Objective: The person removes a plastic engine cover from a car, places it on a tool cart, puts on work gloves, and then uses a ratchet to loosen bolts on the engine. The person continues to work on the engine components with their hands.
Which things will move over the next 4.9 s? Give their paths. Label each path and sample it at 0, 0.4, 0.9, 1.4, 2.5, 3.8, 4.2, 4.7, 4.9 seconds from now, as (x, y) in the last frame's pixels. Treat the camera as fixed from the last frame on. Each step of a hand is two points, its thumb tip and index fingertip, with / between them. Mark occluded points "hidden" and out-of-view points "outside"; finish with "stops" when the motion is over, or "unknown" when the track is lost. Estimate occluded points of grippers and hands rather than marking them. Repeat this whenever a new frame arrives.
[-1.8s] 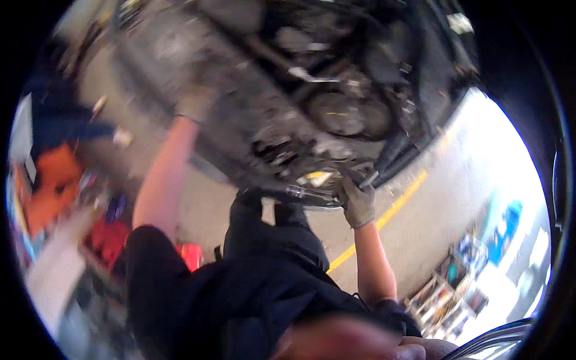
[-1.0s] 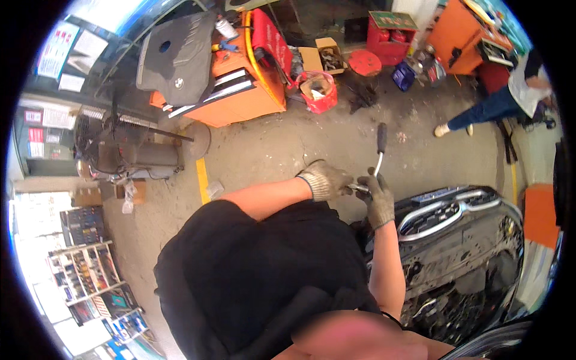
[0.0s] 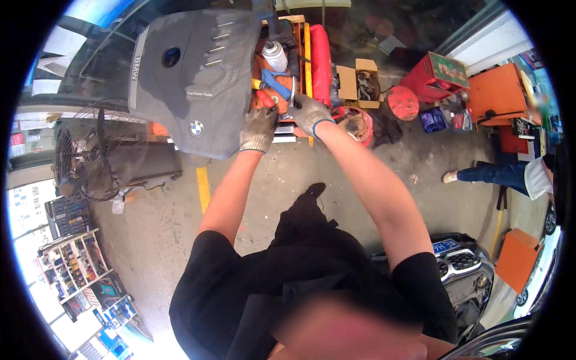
left hand: (275, 121)/(274, 116) (285, 125)/(277, 118) (301, 139)/(298, 127) (371, 240)/(375, 232) (419, 306)/(429, 298) (421, 312)/(430, 304) stops
right hand: (290, 110)/(294, 106) (318, 141)/(321, 130) (368, 236)/(369, 236) (353, 292)/(352, 289) outside (385, 353)/(384, 353) stops

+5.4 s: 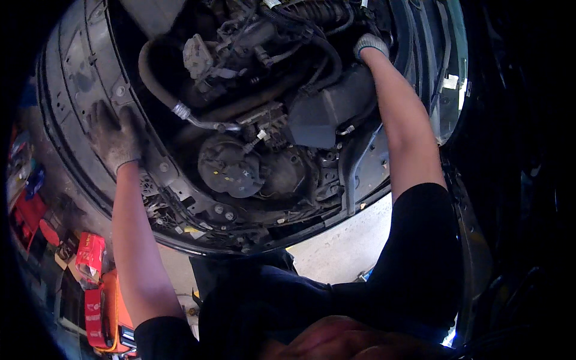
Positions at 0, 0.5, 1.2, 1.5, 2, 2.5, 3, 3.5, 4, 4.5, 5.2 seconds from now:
right hand: (358, 48)/(361, 41) (360, 46)/(362, 40) (347, 54)/(353, 47) (342, 53)/(349, 46) (350, 51)/(354, 42) (346, 52)/(351, 45) (349, 52)/(352, 43) (345, 48)/(351, 44) (348, 50)/(352, 47) (342, 46)/(352, 40) (345, 45)/(352, 39)

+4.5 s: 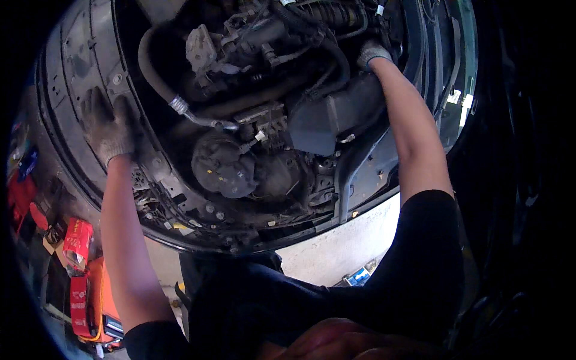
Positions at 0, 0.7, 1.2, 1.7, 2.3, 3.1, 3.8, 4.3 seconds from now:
right hand: (351, 52)/(361, 46) (354, 51)/(361, 45) (355, 58)/(361, 47) (351, 55)/(359, 49) (355, 57)/(360, 46) (358, 66)/(364, 58) (364, 59)/(370, 53) (364, 59)/(374, 52)

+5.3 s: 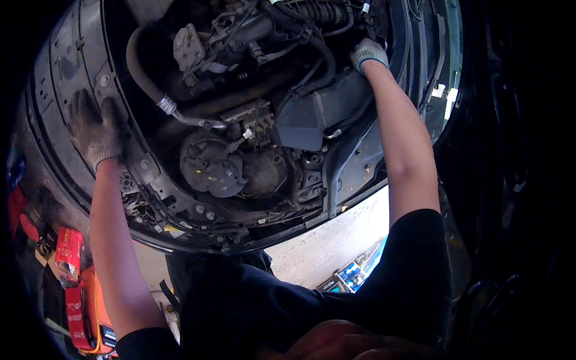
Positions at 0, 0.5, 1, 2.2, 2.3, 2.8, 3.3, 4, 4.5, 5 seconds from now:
round black oil filter cap: hidden hidden (364, 48) (393, 57) (394, 58) (400, 64) (415, 104) (394, 141) stops
left hand: (107, 98)/(82, 89) (107, 97)/(82, 88) (106, 98)/(82, 88) (106, 98)/(82, 88) (105, 98)/(81, 89) (105, 98)/(81, 89) (103, 99)/(81, 90) (91, 109)/(73, 99) (93, 107)/(74, 99) (96, 103)/(77, 96)
right hand: (359, 49)/(361, 47) (357, 50)/(362, 46) (356, 55)/(374, 46) (383, 58)/(398, 70) (383, 58)/(399, 71) (390, 66)/(394, 62) (408, 105)/(414, 98) (380, 137)/(404, 140) stops

